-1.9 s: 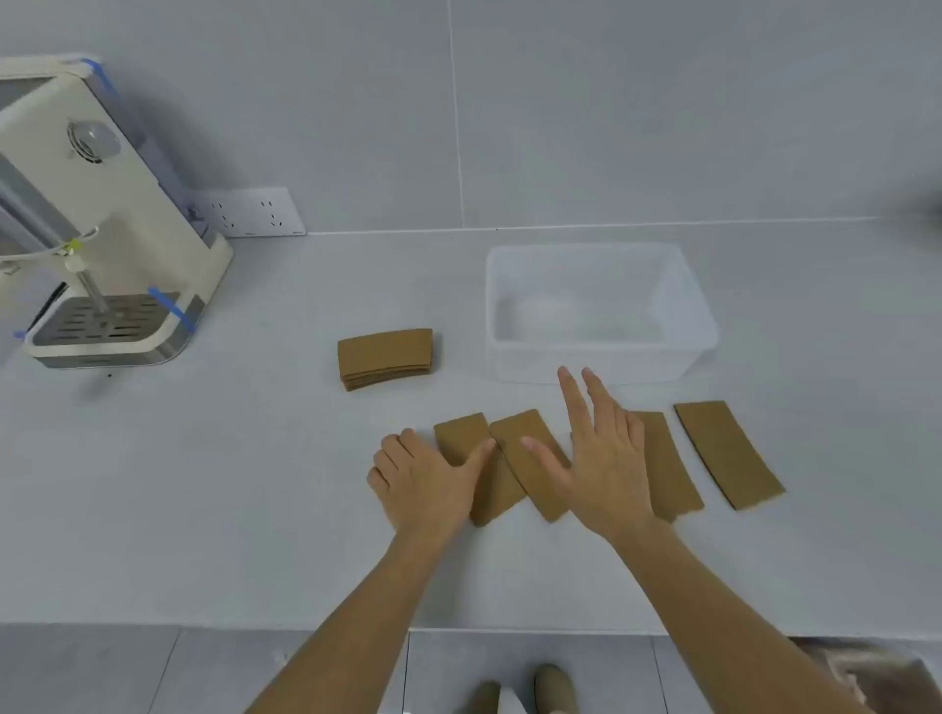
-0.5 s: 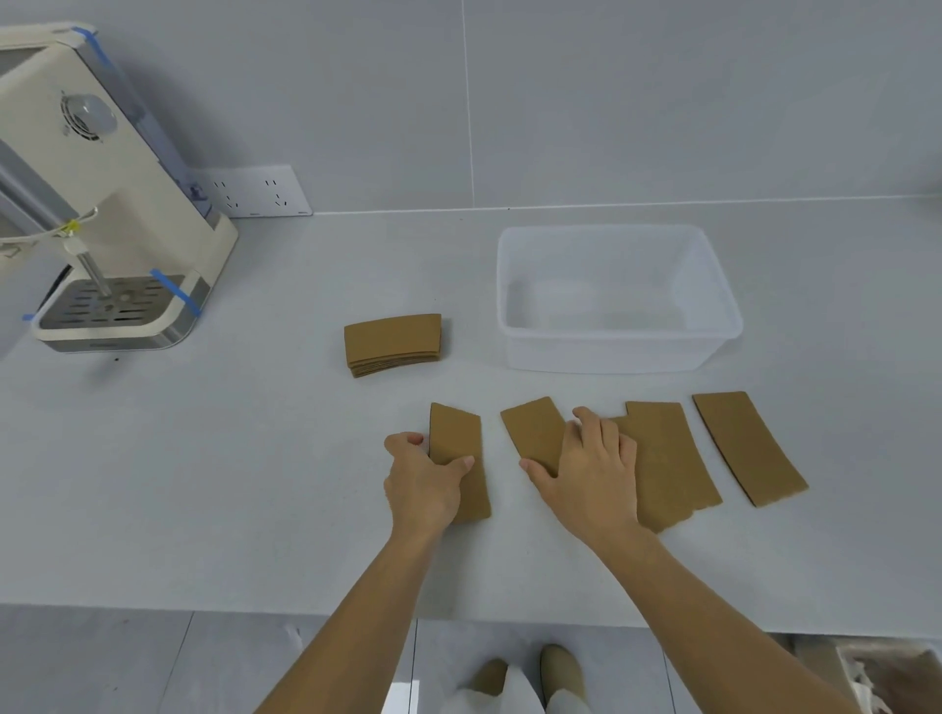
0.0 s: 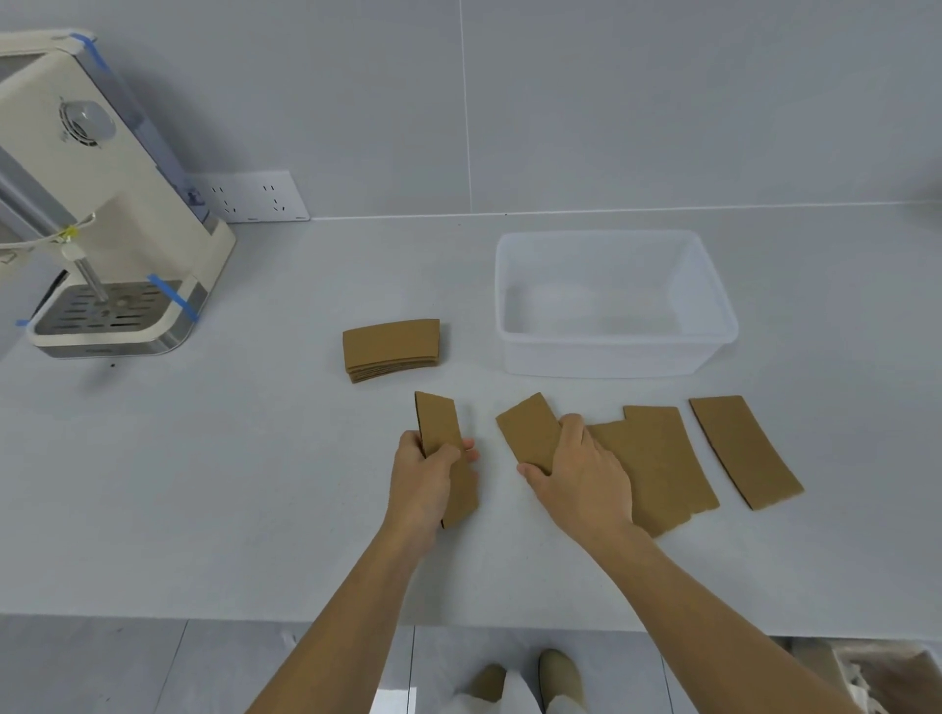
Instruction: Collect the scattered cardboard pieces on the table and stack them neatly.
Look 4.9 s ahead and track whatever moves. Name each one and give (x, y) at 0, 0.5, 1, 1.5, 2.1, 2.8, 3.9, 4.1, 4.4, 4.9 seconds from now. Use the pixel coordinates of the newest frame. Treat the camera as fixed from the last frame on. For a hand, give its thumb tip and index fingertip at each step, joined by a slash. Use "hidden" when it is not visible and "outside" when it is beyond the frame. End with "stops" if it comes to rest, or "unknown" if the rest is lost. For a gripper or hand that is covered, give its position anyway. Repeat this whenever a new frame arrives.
brown cardboard piece: (446, 458) (450, 458) (471, 468) (483, 453) (520, 464) (536, 472) (539, 455) (542, 457) stops
brown cardboard piece: (534, 436) (529, 428) (488, 415) (490, 443) hidden hidden hidden hidden hidden hidden
brown cardboard piece: (642, 478) (642, 478) (642, 478) (642, 478) (623, 459) (634, 467) (558, 461) (559, 462) hidden hidden
left hand: (455, 445)/(451, 432) (465, 430)/(457, 403) (448, 386)/(517, 389) (493, 416)/(514, 405) (527, 431)/(540, 422) (545, 437)/(552, 429) (558, 441)/(589, 437) (562, 443)/(588, 442) (562, 430)/(582, 436) (540, 411)/(556, 413)
right hand: (521, 454)/(560, 422) (537, 416)/(556, 415) (504, 393)/(514, 385) (504, 429)/(516, 419) (595, 428)/(631, 405) (614, 480)/(660, 465) (534, 485)/(572, 453) (536, 487)/(572, 452) (591, 458)/(628, 441) (635, 475)/(701, 439)

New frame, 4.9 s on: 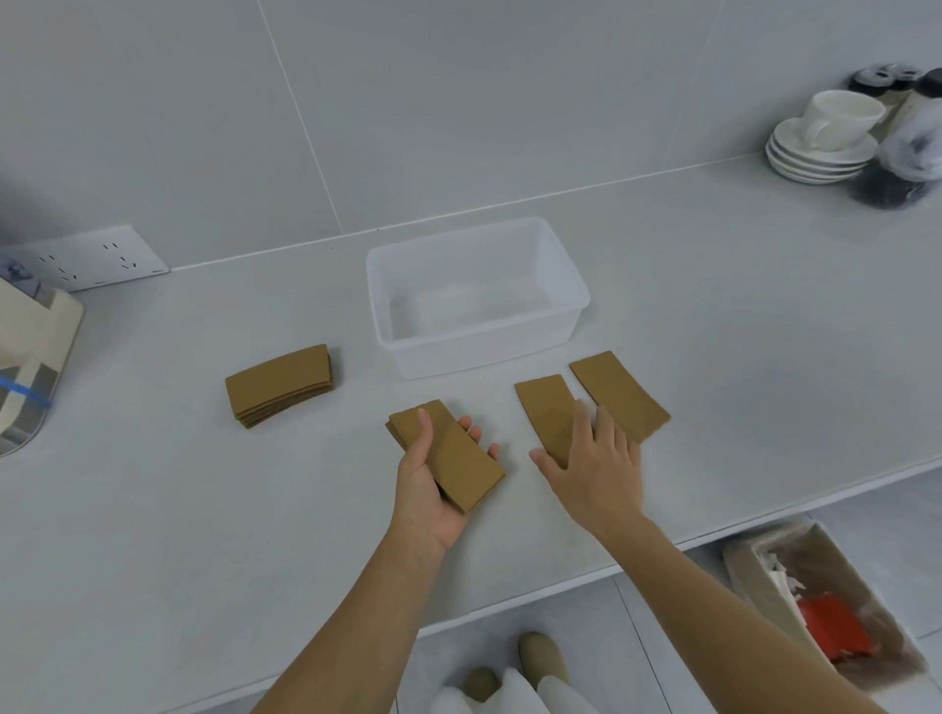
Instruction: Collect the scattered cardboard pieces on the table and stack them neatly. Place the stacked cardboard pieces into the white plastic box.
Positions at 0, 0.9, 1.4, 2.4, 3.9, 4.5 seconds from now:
brown cardboard piece: (446, 455) (423, 444) (401, 439) (501, 431) (398, 455) (383, 457)
brown cardboard piece: (552, 417) (450, 401) (401, 433) hidden hidden hidden
brown cardboard piece: (620, 395) (620, 395) (620, 395) (615, 392) (402, 449) hidden
left hand: (431, 408)/(452, 406) (386, 400)/(454, 395) (387, 404)/(440, 405) (495, 385)/(512, 390) (412, 426)/(433, 425) (411, 464)/(404, 422)
right hand: (533, 444)/(582, 396) (451, 439)/(469, 421) (408, 480)/(423, 459) (607, 413)/(652, 369) (408, 486)/(416, 438) (398, 425)/(385, 375)

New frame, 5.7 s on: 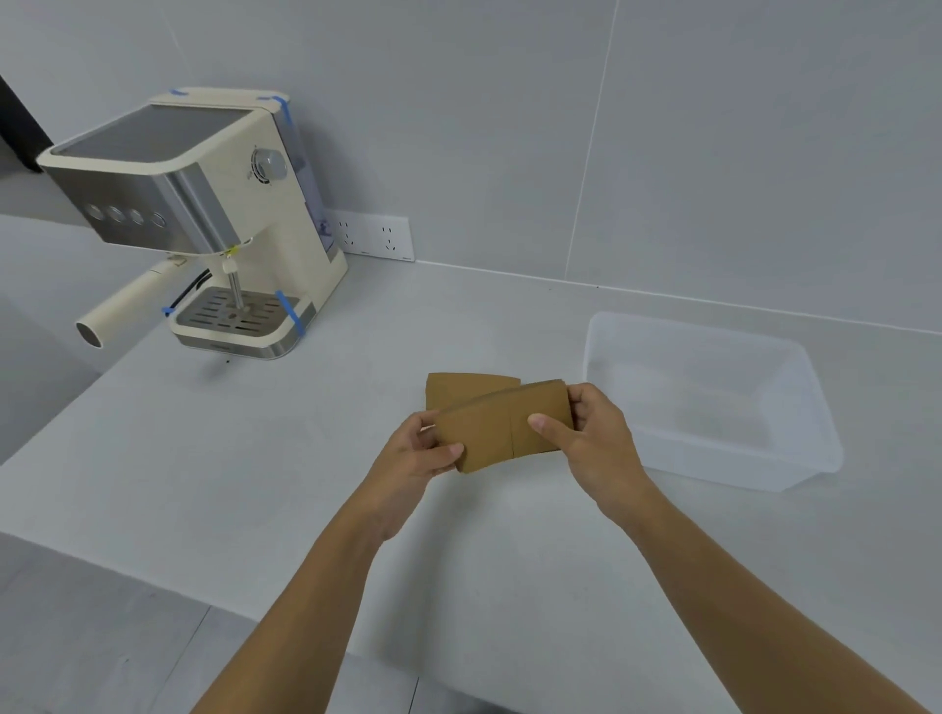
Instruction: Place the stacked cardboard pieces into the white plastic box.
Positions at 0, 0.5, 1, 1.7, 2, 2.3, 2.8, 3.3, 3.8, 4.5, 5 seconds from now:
brown cardboard piece: (502, 425) (480, 421) (479, 380) hidden hidden hidden hidden hidden hidden hidden hidden
stack of brown cardboard pieces: (468, 389) (468, 389) (468, 389) (472, 394) (473, 395) (474, 399) (475, 417) (474, 429) (465, 438) (459, 454) (468, 451)
left hand: (463, 451)/(462, 419) (452, 427)/(449, 416) (440, 381)/(440, 387) (451, 385)/(436, 393) (457, 386)/(432, 381) (461, 398)/(459, 392) (467, 408)/(446, 395) (438, 397)/(447, 391) (422, 407)/(436, 413) (444, 478)/(435, 437) (439, 473)/(434, 438)
right hand: (529, 411)/(543, 396) (505, 408)/(517, 390) (499, 371)/(517, 384) (491, 381)/(505, 397) (488, 381)/(506, 389) (487, 388)/(503, 396) (489, 437)/(503, 391) (507, 396)/(495, 408) (501, 407)/(488, 418) (504, 416)/(497, 438) (478, 463)/(491, 421)

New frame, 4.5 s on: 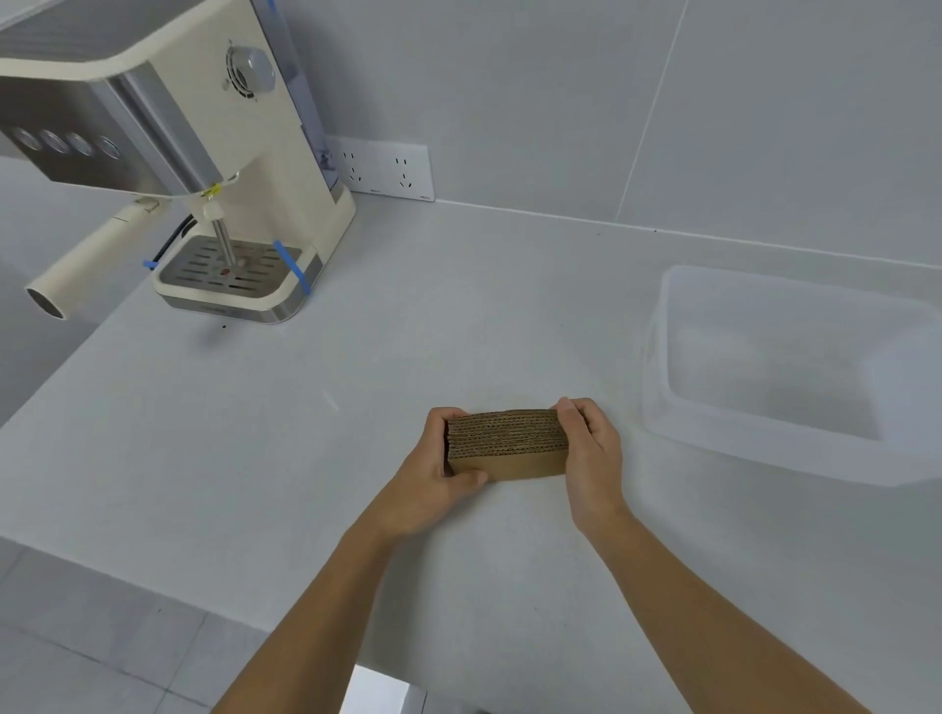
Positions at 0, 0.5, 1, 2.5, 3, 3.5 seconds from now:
stack of brown cardboard pieces: (506, 443) (515, 443) (523, 441) outside (927, 310) (904, 309)
left hand: (490, 472)/(478, 424) (482, 465)/(474, 423) (484, 457)/(477, 413) (770, 305)/(780, 300) (735, 330)/(730, 330) (723, 335)/(727, 333)
right hand: (560, 397)/(553, 425) (533, 459)/(543, 403) (563, 458)/(568, 412) (875, 320)/(871, 314) (836, 358)/(876, 357) (827, 363)/(857, 357)

